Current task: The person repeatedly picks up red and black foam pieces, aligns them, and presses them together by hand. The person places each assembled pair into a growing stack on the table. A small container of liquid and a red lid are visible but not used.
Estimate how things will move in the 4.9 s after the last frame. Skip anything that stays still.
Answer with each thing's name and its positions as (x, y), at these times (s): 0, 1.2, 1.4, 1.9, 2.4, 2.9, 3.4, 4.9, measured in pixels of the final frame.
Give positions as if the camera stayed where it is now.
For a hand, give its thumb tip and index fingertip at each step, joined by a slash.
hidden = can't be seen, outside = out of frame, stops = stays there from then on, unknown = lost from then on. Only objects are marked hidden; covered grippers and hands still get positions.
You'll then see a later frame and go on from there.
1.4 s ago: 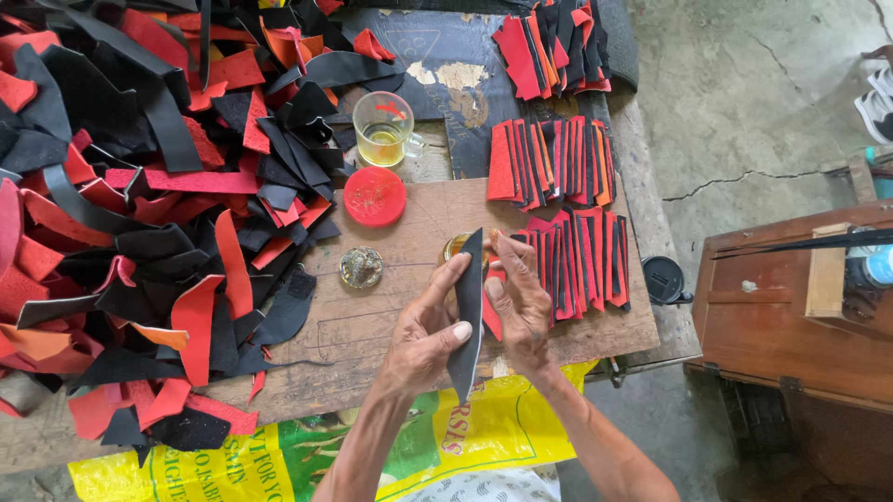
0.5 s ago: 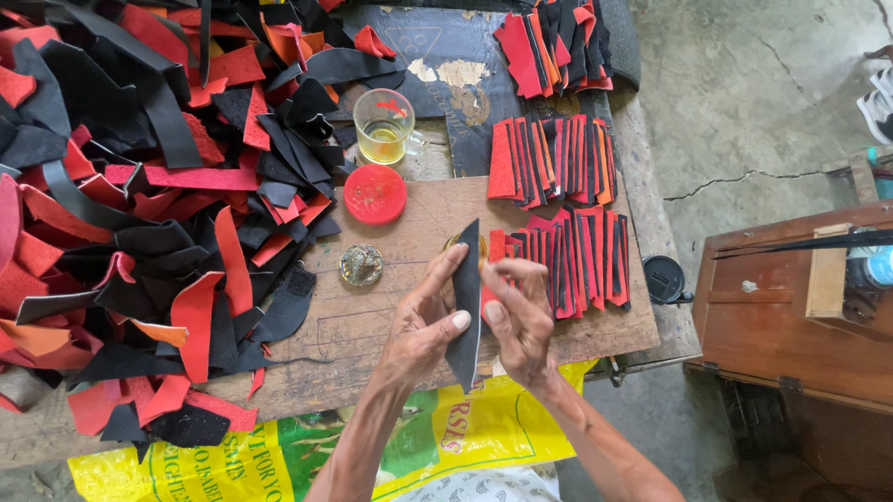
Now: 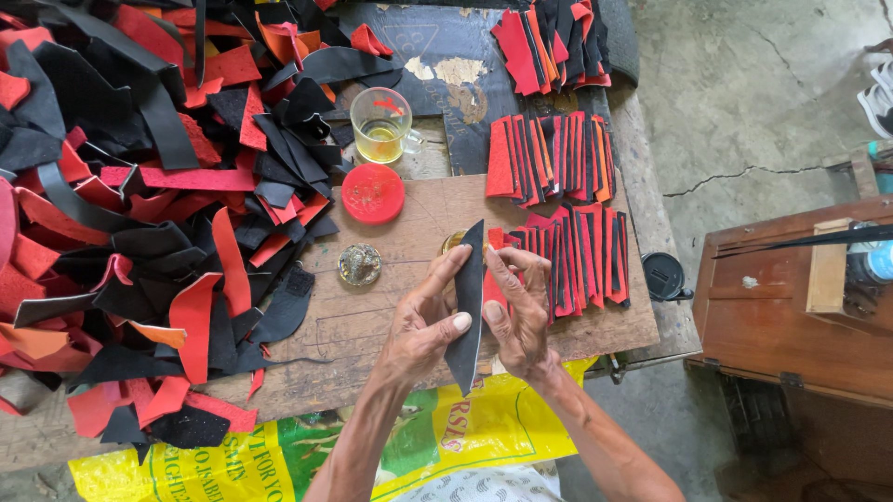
black pointed foam piece: (467, 304) (448, 254) (447, 252) (445, 245) (440, 245) (477, 272) (484, 294) (504, 171)
left hand: (469, 323)/(468, 250) (469, 294)/(441, 224) (470, 287)/(450, 242) (470, 293)/(443, 224) (460, 291)/(439, 227) (465, 319)/(475, 246) (463, 340)/(486, 268) (501, 174)/(502, 130)
right hand: (486, 307)/(490, 253) (494, 323)/(482, 286) (490, 321)/(479, 281) (481, 321)/(479, 281) (502, 334)/(494, 315) (497, 294)/(493, 243) (521, 266)/(522, 209) (570, 278)/(564, 244)

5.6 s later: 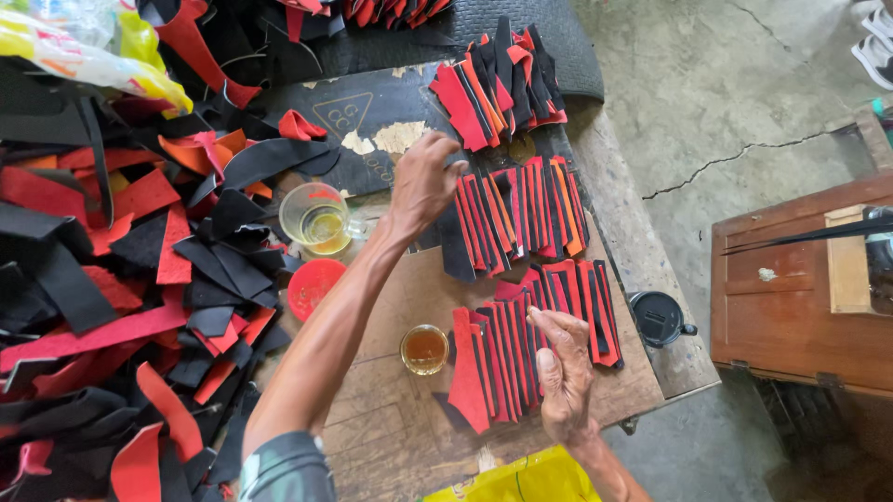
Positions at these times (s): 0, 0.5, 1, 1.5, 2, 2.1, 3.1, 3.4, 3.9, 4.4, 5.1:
red foam piece: (456, 106) (458, 98) (437, 82) (364, 330) (384, 408) (385, 416) (405, 432) (406, 429) (398, 397) (397, 403) (381, 397)
left hand: (462, 166)/(455, 151) (484, 152)/(469, 149) (431, 84)/(429, 77) (353, 283)/(350, 273) (386, 408)/(375, 347) (389, 415)/(378, 349) (411, 428)/(398, 343) (415, 423)/(400, 342) (409, 391)/(397, 340) (417, 420)/(393, 342) (403, 411)/(380, 334)
right hand: (545, 351)/(536, 314) (540, 346)/(534, 310) (499, 362)/(473, 349) (441, 369)/(419, 362) (443, 373)/(419, 379) (445, 367)/(426, 380) (443, 387)/(424, 364) (445, 378)/(421, 361) (453, 404)/(442, 364) (449, 400)/(440, 353) (443, 408)/(431, 365)

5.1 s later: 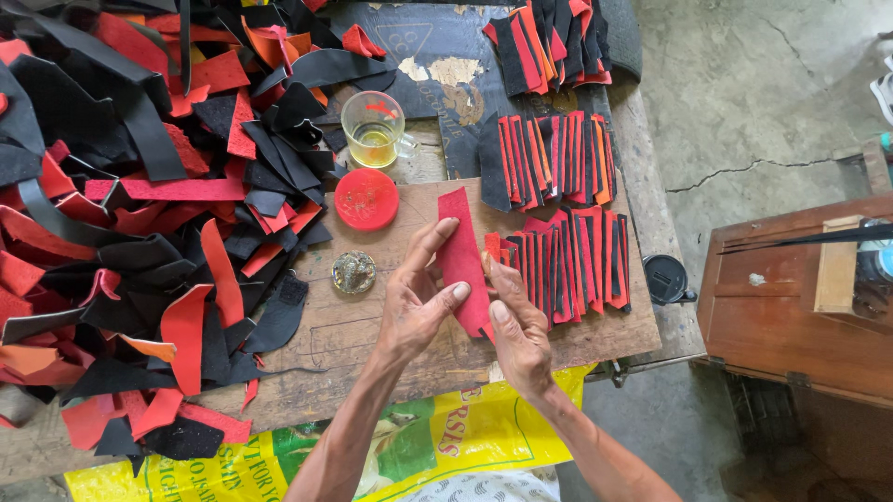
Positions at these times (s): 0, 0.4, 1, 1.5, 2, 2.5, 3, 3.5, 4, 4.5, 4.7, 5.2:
red foam piece: (462, 262) (459, 256) (448, 246) (446, 250) (479, 283) (494, 153) (494, 157) (484, 164) stops
round glue-crusted jar lid: (353, 273) (353, 273) (353, 273) (353, 273) (353, 273) (353, 273) (353, 273) (353, 273) (357, 273) (441, 255) (456, 257) (450, 254)
left hand: (469, 289)/(454, 222) (465, 282)/(448, 215) (464, 283)/(434, 207) (453, 288)/(438, 213) (449, 327)/(489, 248) (488, 163)/(488, 124) (487, 171)/(485, 137) (390, 237)/(363, 163) (376, 296)/(345, 248) (450, 290)/(432, 207) (462, 292)/(448, 210) (465, 276)/(448, 218)
right hand: (494, 306)/(488, 265) (495, 317)/(486, 279) (491, 319)/(483, 289) (502, 342)/(476, 310) (512, 267)/(512, 222) (553, 231)/(591, 182) (540, 233)/(558, 187) (531, 257)/(514, 229) (504, 275)/(487, 253) (457, 293)/(468, 243) stops

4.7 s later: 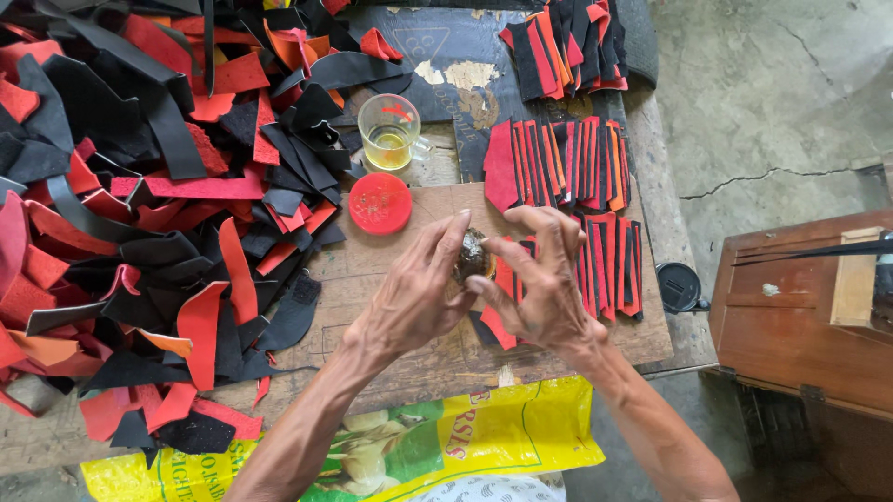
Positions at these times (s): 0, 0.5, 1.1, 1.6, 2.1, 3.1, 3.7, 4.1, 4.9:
round glue-crusted jar lid: (470, 257) (464, 254) (481, 259) (487, 263) (477, 281) (473, 289) (471, 277) (467, 273) (400, 236)
left hand: (474, 292)/(463, 210) (479, 276)/(462, 217) (452, 246)/(488, 244) (457, 247)/(492, 256) (439, 259)/(498, 250) (435, 265)/(496, 262) (439, 282)/(481, 246) (441, 285)/(470, 242) (406, 268)/(391, 213)
right hand: (469, 284)/(489, 243) (474, 287)/(485, 247) (484, 283)/(501, 255) (497, 274)/(494, 246) (500, 328)/(497, 290) (495, 328)/(502, 295) (493, 293)/(494, 258) (503, 290)/(494, 286) (512, 347)/(466, 292)

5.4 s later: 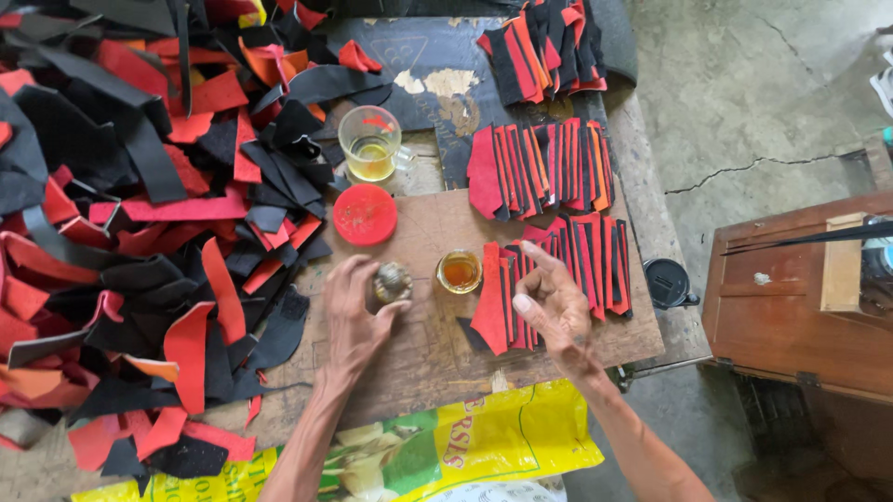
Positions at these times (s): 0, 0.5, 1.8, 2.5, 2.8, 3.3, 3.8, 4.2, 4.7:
black rectangular foam strip: (502, 66) (502, 66) (495, 29) (378, 235) (401, 283) (439, 249) (390, 269) (442, 331) (459, 340)
left hand: (406, 306)/(376, 264) (488, 116)/(482, 104) (494, 57)/(495, 19) (379, 254)/(376, 209) (440, 310)/(396, 260) (443, 297)/(437, 235) (396, 300)/(389, 257) (442, 352)/(439, 288) (459, 364)/(455, 288)
right hand: (518, 303)/(527, 247) (549, 259)/(548, 240) (531, 251)/(518, 226) (491, 286)/(459, 286) (493, 295)/(467, 289) (485, 289)/(461, 286) (486, 290)/(460, 286) (479, 306)/(478, 267) (480, 319)/(476, 274)

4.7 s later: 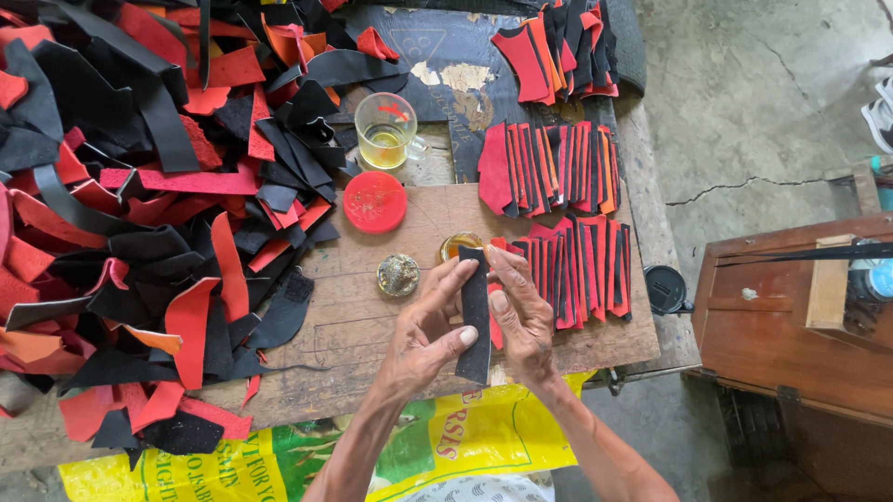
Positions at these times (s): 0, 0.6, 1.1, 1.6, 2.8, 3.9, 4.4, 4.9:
black rectangular foam strip: (474, 315) (465, 299) (458, 292) (453, 271) (465, 282) (504, 165) (512, 164) (512, 164)
left hand: (475, 337)/(472, 266) (470, 322)/(463, 253) (463, 315)/(452, 249) (469, 310)/(452, 242) (466, 323)/(461, 255) (492, 177)/(501, 142) (532, 97)/(529, 81) (532, 93)/(526, 91)
right hand: (495, 297)/(493, 254) (493, 313)/(483, 277) (489, 320)/(481, 290) (486, 323)/(480, 279) (491, 320)/(476, 278) (579, 270)/(581, 233) (607, 262)/(609, 224) (601, 261)/(604, 224)

